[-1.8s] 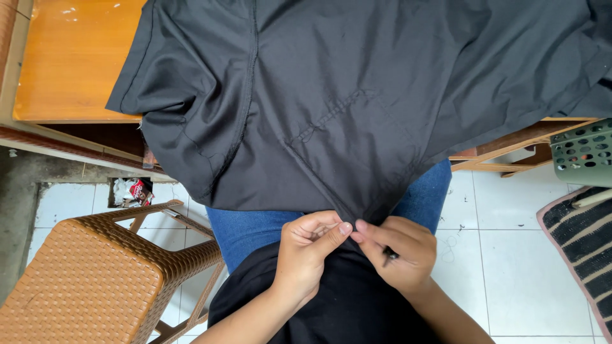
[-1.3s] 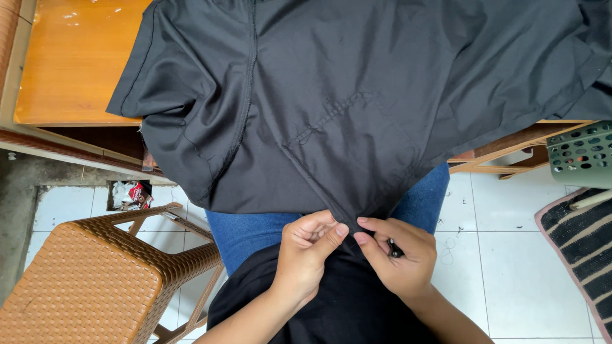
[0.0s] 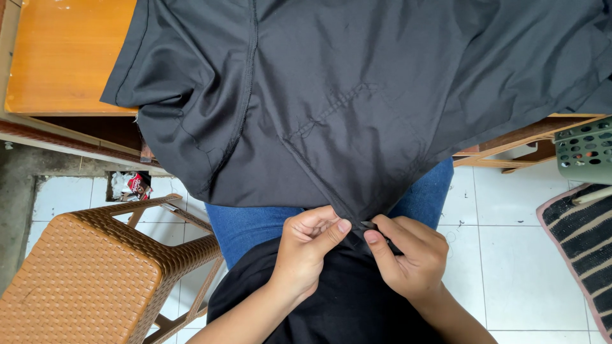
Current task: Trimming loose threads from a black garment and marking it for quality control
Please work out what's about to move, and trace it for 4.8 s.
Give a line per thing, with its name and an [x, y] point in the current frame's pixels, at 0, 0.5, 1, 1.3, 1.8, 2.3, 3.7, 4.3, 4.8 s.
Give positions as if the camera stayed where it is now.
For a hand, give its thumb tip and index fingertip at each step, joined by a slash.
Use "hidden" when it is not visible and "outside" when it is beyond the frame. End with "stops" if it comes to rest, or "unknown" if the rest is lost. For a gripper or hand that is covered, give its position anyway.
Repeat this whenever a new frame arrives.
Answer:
small black thread snips: [382, 235] [381, 234] [384, 227] [385, 233] [382, 231] [382, 231] [383, 233] [404, 252] [394, 245]
left hand: [351, 221]/[349, 232] [351, 222]/[356, 218] [351, 222]/[356, 215] [351, 223]/[353, 221] [350, 221]/[352, 223] [350, 221]/[356, 218] [351, 220]/[350, 228] [347, 220]/[349, 220] [354, 228]/[351, 215]
right hand: [372, 227]/[374, 228] [371, 225]/[371, 226] [376, 221]/[374, 220] [374, 223]/[374, 224] [371, 223]/[372, 222] [371, 224]/[372, 223] [372, 224]/[375, 229] [363, 239]/[371, 238] [363, 226]/[369, 217]

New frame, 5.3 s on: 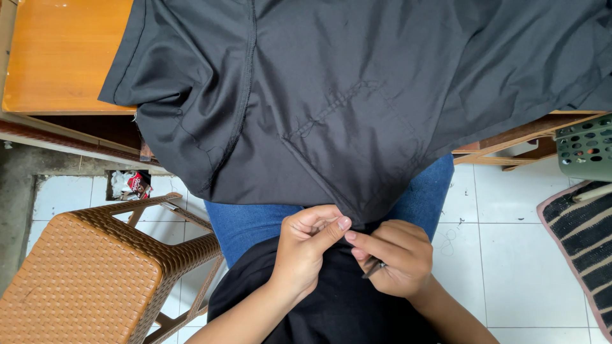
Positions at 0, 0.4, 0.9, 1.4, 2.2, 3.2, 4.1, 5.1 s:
small black thread snips: [377, 267] [399, 241] [385, 238] [383, 237] [383, 235] [395, 231] [381, 245] [348, 250]
left hand: [349, 221]/[349, 219] [350, 223]/[347, 215] [353, 227]/[345, 215] [352, 226]/[345, 215] [352, 227]/[345, 216] [351, 224]/[344, 213] [338, 215]/[331, 214] [294, 159]/[269, 142]
right hand: [355, 247]/[348, 234] [379, 253]/[395, 199] [373, 232]/[377, 224] [369, 228]/[376, 219] [369, 227]/[375, 220] [383, 223]/[384, 215] [333, 258]/[362, 218] [329, 234]/[338, 242]

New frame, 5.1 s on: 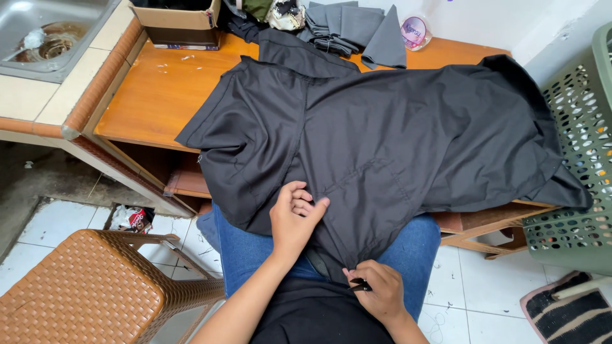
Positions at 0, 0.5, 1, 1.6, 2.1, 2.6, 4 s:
small black thread snips: [361, 285] [361, 281] [361, 281] [368, 277] [343, 214] [339, 211] [332, 205]
left hand: [325, 202]/[307, 187] [298, 196]/[297, 190] [320, 202]/[316, 206] [309, 205]/[314, 209] [317, 200]/[307, 197] [319, 199]/[309, 198] [320, 199]/[310, 201]
right hand: [345, 269]/[353, 276] [345, 268]/[354, 272] [345, 269]/[352, 272] [349, 287]/[357, 258] [333, 212]/[339, 198] [331, 207]/[332, 196] [334, 203]/[331, 193]

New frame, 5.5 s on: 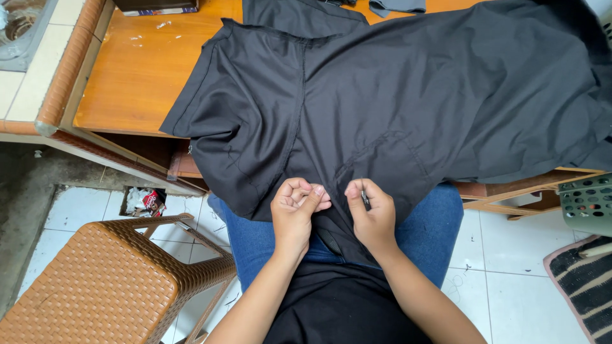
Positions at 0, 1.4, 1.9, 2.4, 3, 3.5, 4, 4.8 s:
small black thread snips: [364, 199] [346, 206] [339, 197] [333, 193] [332, 193] [329, 190] [334, 191] [363, 197]
left hand: [320, 186]/[310, 189] [322, 193]/[324, 192] [317, 194]/[322, 193] [319, 194]/[323, 194] [319, 194]/[323, 193] [320, 194]/[325, 193] [314, 195]/[318, 194] [326, 176]/[324, 173]
right hand: [352, 185]/[346, 193] [327, 199]/[326, 198] [335, 194]/[337, 185] [335, 192]/[333, 183] [336, 194]/[335, 186] [334, 192]/[330, 185] [338, 192]/[336, 186] [359, 192]/[358, 184]

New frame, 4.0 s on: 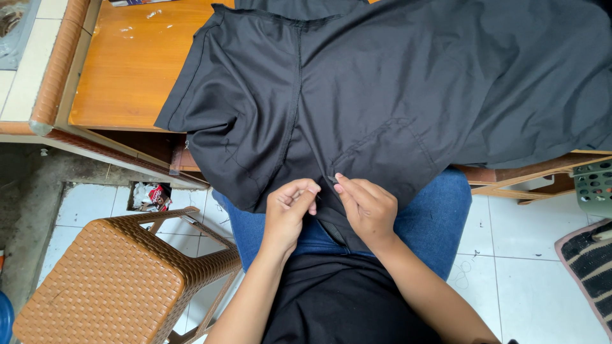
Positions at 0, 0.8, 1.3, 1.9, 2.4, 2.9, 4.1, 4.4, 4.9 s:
small black thread snips: [336, 183] [366, 188] [364, 187] [359, 179] [354, 183] [356, 178] [360, 180] [359, 178] [372, 186]
left hand: [315, 187]/[319, 186] [328, 167]/[325, 164] [334, 170]/[331, 159] [337, 173]/[325, 159] [337, 174]/[327, 162] [338, 175]/[328, 162] [340, 178]/[332, 167] [339, 179]/[330, 169] [336, 182]/[329, 172]
right hand: [340, 184]/[338, 177] [361, 183]/[360, 174] [355, 185]/[360, 173] [352, 177]/[355, 168] [349, 181]/[350, 172] [351, 178]/[357, 168] [351, 180]/[361, 168] [347, 177]/[357, 167] [361, 181]/[367, 171]

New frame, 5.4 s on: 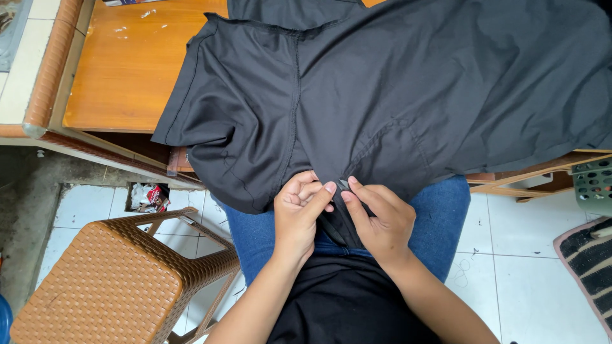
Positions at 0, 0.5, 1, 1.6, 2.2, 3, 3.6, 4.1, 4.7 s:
small black thread snips: [350, 190] [348, 188] [355, 192] [350, 188] [352, 187] [355, 188] [361, 192] [399, 189] [377, 188]
right hand: [345, 190]/[349, 179] [344, 189]/[346, 179] [348, 189]/[352, 182] [344, 188]/[347, 183] [344, 188]/[351, 179] [348, 186]/[353, 180] [341, 178]/[341, 178] [369, 186]/[372, 185] [371, 188]/[356, 175]

